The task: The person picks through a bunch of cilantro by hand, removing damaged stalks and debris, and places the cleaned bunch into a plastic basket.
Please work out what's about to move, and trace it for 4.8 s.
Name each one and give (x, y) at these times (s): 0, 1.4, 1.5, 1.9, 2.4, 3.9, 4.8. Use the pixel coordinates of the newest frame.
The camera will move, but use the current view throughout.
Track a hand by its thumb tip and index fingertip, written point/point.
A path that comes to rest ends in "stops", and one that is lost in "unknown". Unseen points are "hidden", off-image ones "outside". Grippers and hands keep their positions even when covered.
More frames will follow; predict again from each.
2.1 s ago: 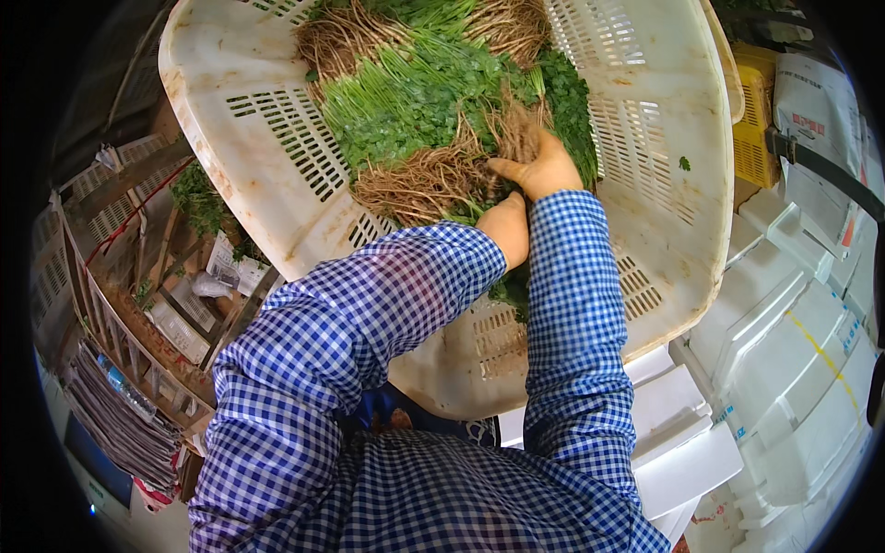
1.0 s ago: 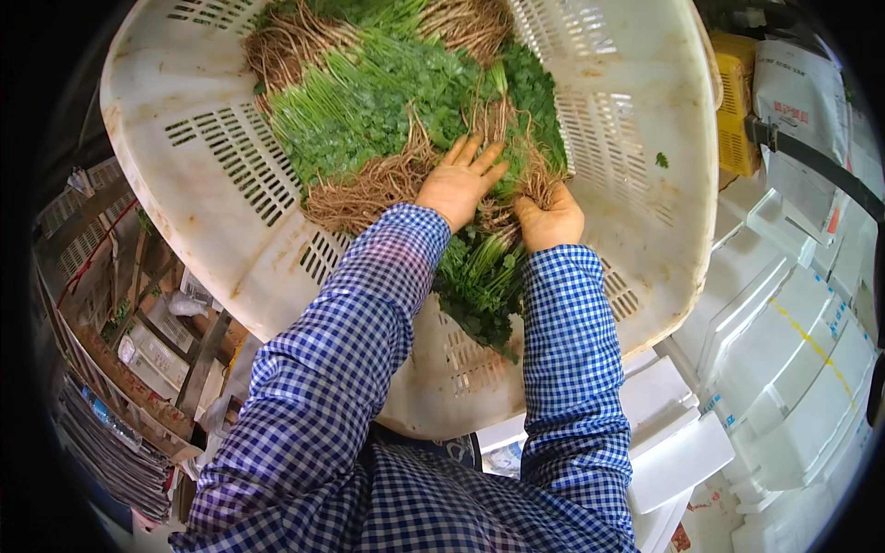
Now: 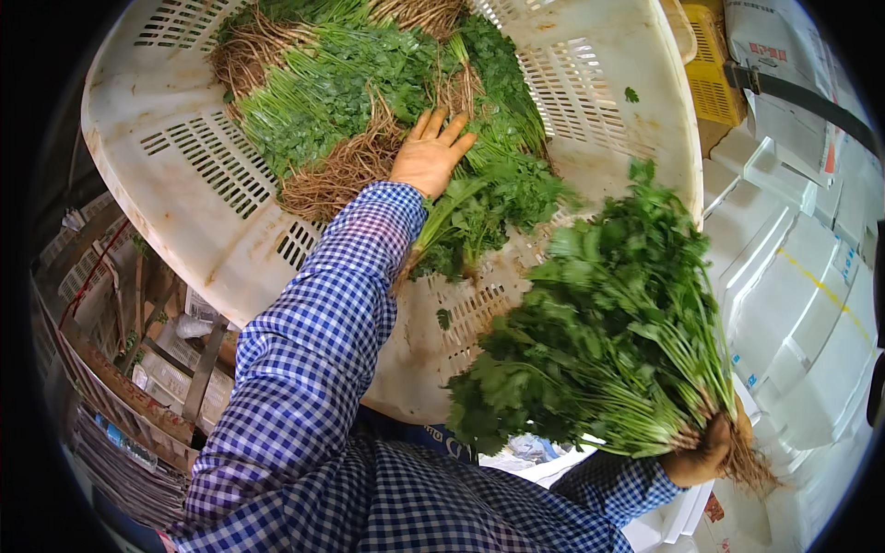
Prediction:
bunch of cilantro: (622, 353) (128, 437) (146, 368) (144, 364) (146, 387) (130, 394) (141, 371)

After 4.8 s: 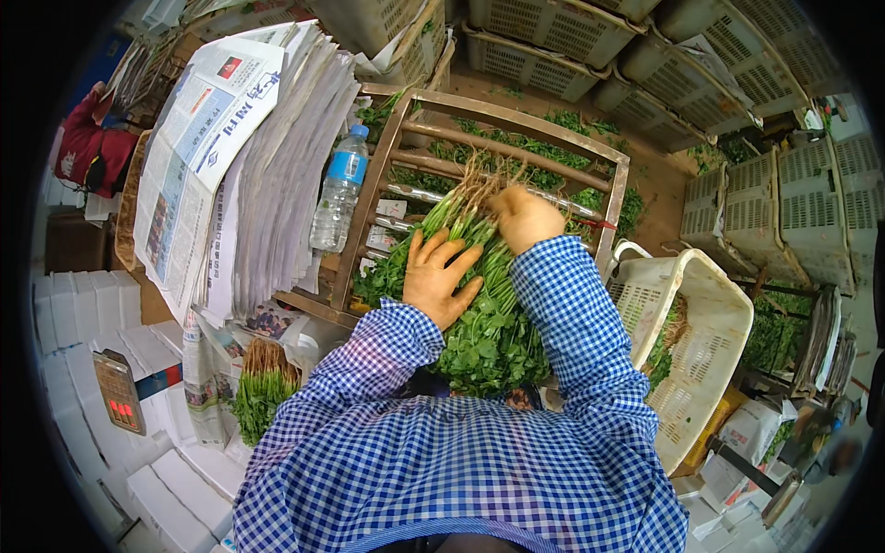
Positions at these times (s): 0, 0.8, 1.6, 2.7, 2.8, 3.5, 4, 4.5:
cilantro stalk: hidden hidden hidden (501, 315) (517, 290) hidden hidden hidden
right hand: (497, 201)/(506, 202) (505, 225)/(510, 223) (487, 299)/(479, 297) (553, 345)/(540, 344) (597, 318)/(576, 308) (493, 226)/(502, 228) (506, 220)/(517, 226) (500, 246)/(507, 247)

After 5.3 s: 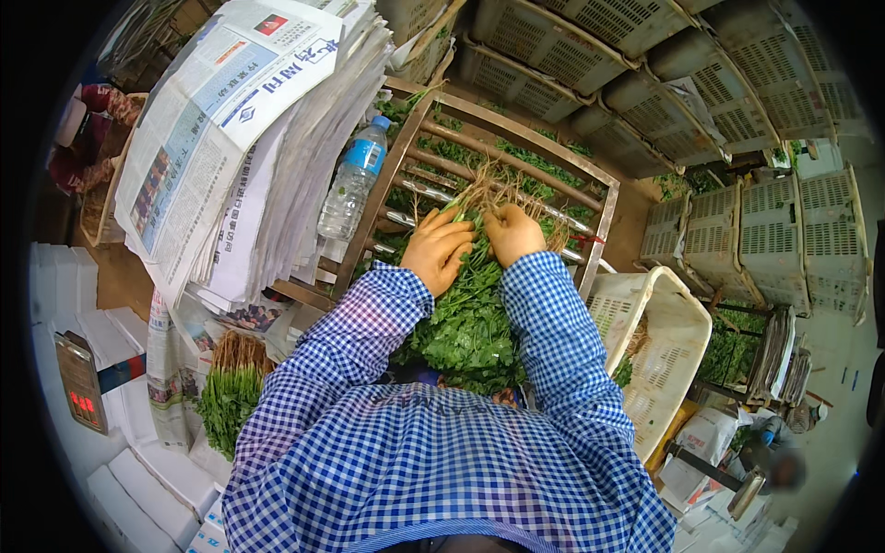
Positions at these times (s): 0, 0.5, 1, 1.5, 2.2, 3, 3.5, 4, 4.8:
bunch of cilantro: (473, 279) (476, 279) (479, 281) (491, 283) (471, 288) (461, 282) (460, 286) (473, 273) (477, 272)
cilantro stalk: hidden hidden (489, 288) (506, 342) hidden hidden hidden hidden hidden
left hand: (466, 245)/(472, 231) (487, 220)/(505, 201) (498, 239)/(500, 231) (501, 236)/(501, 227) (494, 227)/(490, 219) (407, 253)/(388, 232) (393, 245)/(386, 236) (416, 218)/(411, 206) (409, 229)/(405, 216)
right hand: (490, 218)/(498, 223) (514, 226)/(515, 232) (498, 264)/(501, 271) (552, 307)/(539, 310) (485, 240)/(500, 208) (489, 255)/(506, 248) (511, 221)/(514, 226) (580, 198)/(566, 195) (593, 163)/(577, 156)

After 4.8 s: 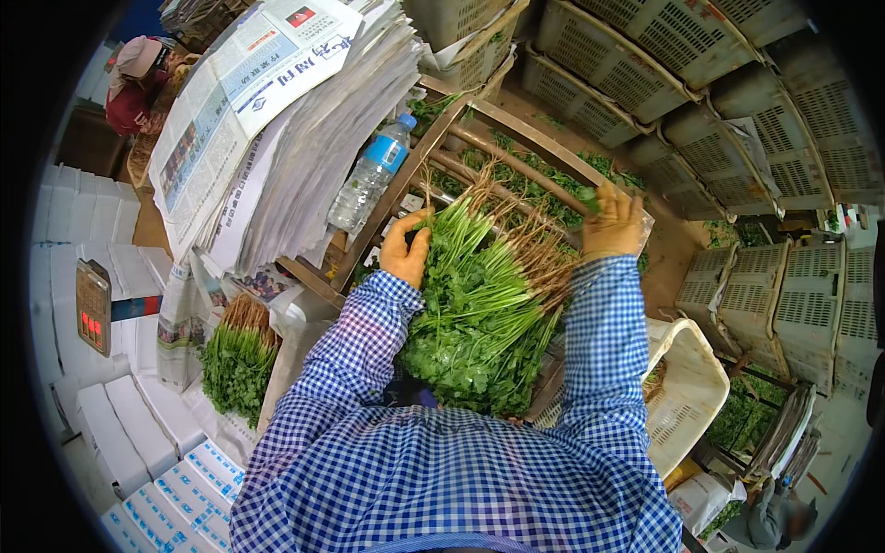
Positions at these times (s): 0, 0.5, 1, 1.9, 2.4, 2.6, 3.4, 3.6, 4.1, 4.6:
bunch of cilantro: (487, 288) (474, 290) (456, 288) (490, 304) (480, 302) (484, 305) (497, 305) (490, 303) (491, 308) (493, 313)
left hand: (426, 231)/(424, 217) (427, 238)/(430, 224) (406, 214)/(411, 206) (505, 266)/(511, 217) (496, 282)/(511, 209) (503, 296)/(520, 216) (488, 275)/(508, 214) (487, 277)/(510, 215) (496, 286)/(519, 218) (495, 284)/(520, 219)
right hand: (630, 193)/(615, 184) (459, 203)/(462, 183) (470, 201)/(466, 190) (544, 275)/(561, 260) (537, 235)/(549, 239) (542, 241)/(552, 239) (572, 276)/(593, 258) (537, 279)/(549, 268) (534, 273)/(542, 277) (550, 276)/(561, 274)

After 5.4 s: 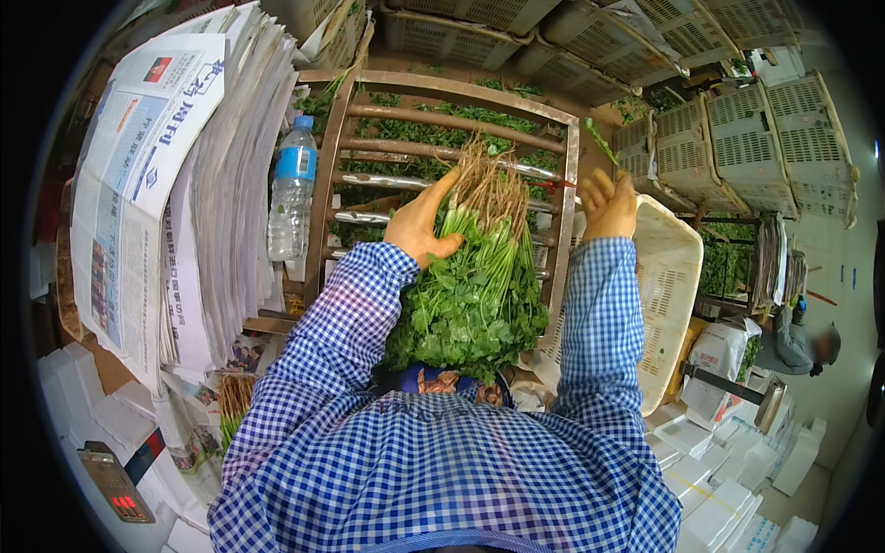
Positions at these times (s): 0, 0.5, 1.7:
left hand: (459, 240)/(453, 170) (459, 238)/(452, 169) (443, 226)/(437, 160)
right hand: (623, 178)/(612, 174) (527, 193)/(538, 193) (485, 185)/(493, 184)

